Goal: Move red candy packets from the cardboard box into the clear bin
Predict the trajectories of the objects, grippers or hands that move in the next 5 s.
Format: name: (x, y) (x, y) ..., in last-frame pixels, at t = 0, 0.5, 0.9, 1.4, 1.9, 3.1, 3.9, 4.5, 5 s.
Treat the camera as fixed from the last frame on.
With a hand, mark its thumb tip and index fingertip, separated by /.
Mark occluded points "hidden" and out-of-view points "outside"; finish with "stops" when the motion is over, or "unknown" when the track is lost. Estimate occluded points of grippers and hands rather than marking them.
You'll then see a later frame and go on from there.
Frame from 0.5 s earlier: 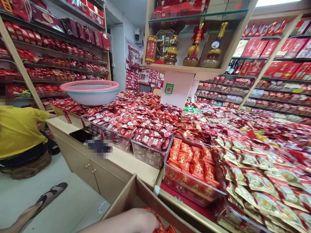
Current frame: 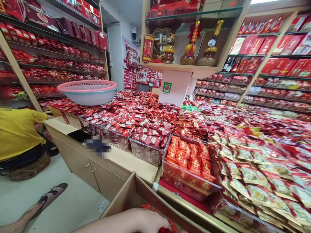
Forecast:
red candy packet: hidden outside (195, 216) (187, 227) (186, 221) (191, 210) (187, 162) (185, 160) (180, 159)
bunch of red candy packets: (164, 220) (175, 220) outside outside outside outside (165, 216) (164, 214) (164, 213)

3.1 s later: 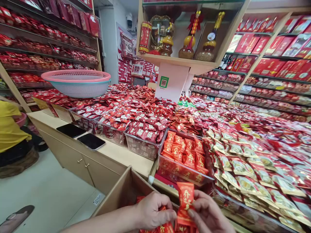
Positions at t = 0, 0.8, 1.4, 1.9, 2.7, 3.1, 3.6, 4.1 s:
red candy packet: (185, 199) (182, 155) (180, 153) (176, 152) hidden hidden hidden hidden
bunch of red candy packets: (165, 223) (160, 205) (159, 203) (159, 203) (163, 213) (172, 205) (195, 187) (191, 142)
left hand: (177, 216)/(171, 219) (170, 212)/(169, 212) (168, 210)/(167, 208) (168, 210)/(167, 208) (166, 191)/(169, 188) (170, 193)/(173, 183) (173, 170)/(181, 167) (179, 159)/(178, 159)
right hand: (194, 203)/(194, 203) (185, 155)/(184, 154) (181, 158)/(178, 148) (176, 157)/(171, 148) (171, 208)/(169, 213) (178, 205)/(177, 211) (206, 201)/(207, 190) (193, 139)/(191, 140)

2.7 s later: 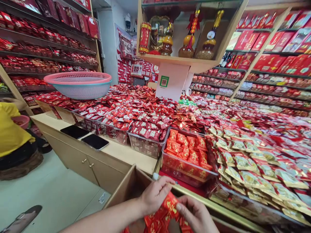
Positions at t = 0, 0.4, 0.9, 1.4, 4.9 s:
bunch of red candy packets: (168, 207) (177, 199) (200, 181) (193, 139) hidden
left hand: (170, 186)/(174, 184) (175, 188)/(177, 179) (178, 165)/(185, 162) (182, 155)/(181, 156) (195, 210)/(193, 201)
right hand: (176, 202)/(175, 207) (183, 199)/(182, 205) (210, 194)/(211, 183) (195, 136)/(193, 137) (203, 197)/(200, 203)

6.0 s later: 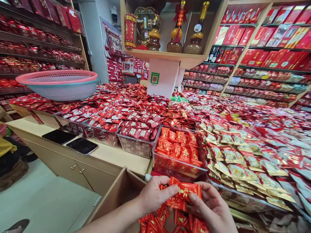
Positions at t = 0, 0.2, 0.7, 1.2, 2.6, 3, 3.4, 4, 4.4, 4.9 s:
red candy packet: (186, 191) (187, 184) (168, 141) (170, 137) hidden hidden hidden hidden hidden hidden
red candy packet: (175, 202) (176, 206) (174, 195) (173, 190) (191, 190) (201, 186) (200, 185) (199, 154) (187, 150) (177, 150)
left hand: (180, 189)/(182, 194) (179, 193)/(181, 196) (175, 198)/(177, 195) (173, 191)/(174, 179) (175, 174)/(178, 175) (174, 159)/(180, 159) (171, 159)/(174, 159) (171, 157)/(175, 160) (168, 155)/(177, 152) (159, 153)/(169, 148)
right hand: (192, 194)/(194, 188) (198, 181)/(201, 176) (167, 136)/(167, 136) (169, 139)/(168, 140) (198, 190)/(199, 195) (207, 185)/(209, 190) (207, 187)/(207, 191) (205, 157)/(204, 152) (188, 147)/(185, 148) (181, 148)/(180, 150)

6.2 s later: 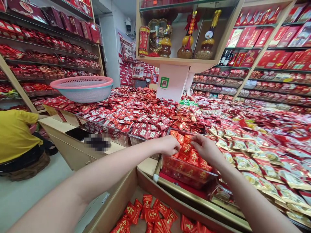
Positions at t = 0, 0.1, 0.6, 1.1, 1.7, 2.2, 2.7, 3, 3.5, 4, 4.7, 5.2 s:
left hand: (175, 151)/(178, 153) (179, 155)/(180, 157) (179, 158)/(179, 159) (177, 156)/(176, 158) (187, 150)/(188, 146) (186, 148)/(182, 148) (177, 147)/(180, 147) (179, 158)/(182, 158) (176, 156)/(176, 157) stops
right hand: (191, 143)/(190, 143) (193, 144)/(192, 144) (187, 150)/(186, 150) (187, 152)/(183, 152) (195, 153)/(193, 148) (192, 151)/(192, 153) (186, 153)/(183, 147) (186, 155)/(184, 155) (184, 151)/(181, 151) (186, 148)/(185, 149) (186, 142)/(189, 142) (189, 159)/(187, 147)

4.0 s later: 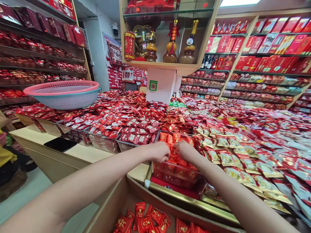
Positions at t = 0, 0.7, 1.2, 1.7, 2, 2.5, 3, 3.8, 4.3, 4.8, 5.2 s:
left hand: (166, 159)/(165, 161) (165, 158)/(165, 161) (164, 159)/(165, 161) (168, 148)/(168, 148) (170, 149)/(170, 143) (169, 149)/(170, 140) (161, 156)/(160, 148) (166, 156)/(163, 153) (167, 153)/(175, 147) (165, 155)/(174, 151) (166, 150)/(174, 151)
right hand: (176, 151)/(175, 151) (175, 145)/(179, 144) (179, 161)/(176, 150) (173, 146)/(168, 140) (169, 142)/(170, 142) (175, 148)/(172, 144) (165, 154)/(165, 152) (172, 142)/(170, 140) (182, 164)/(175, 151) (184, 157)/(178, 151) (188, 143)/(187, 146)

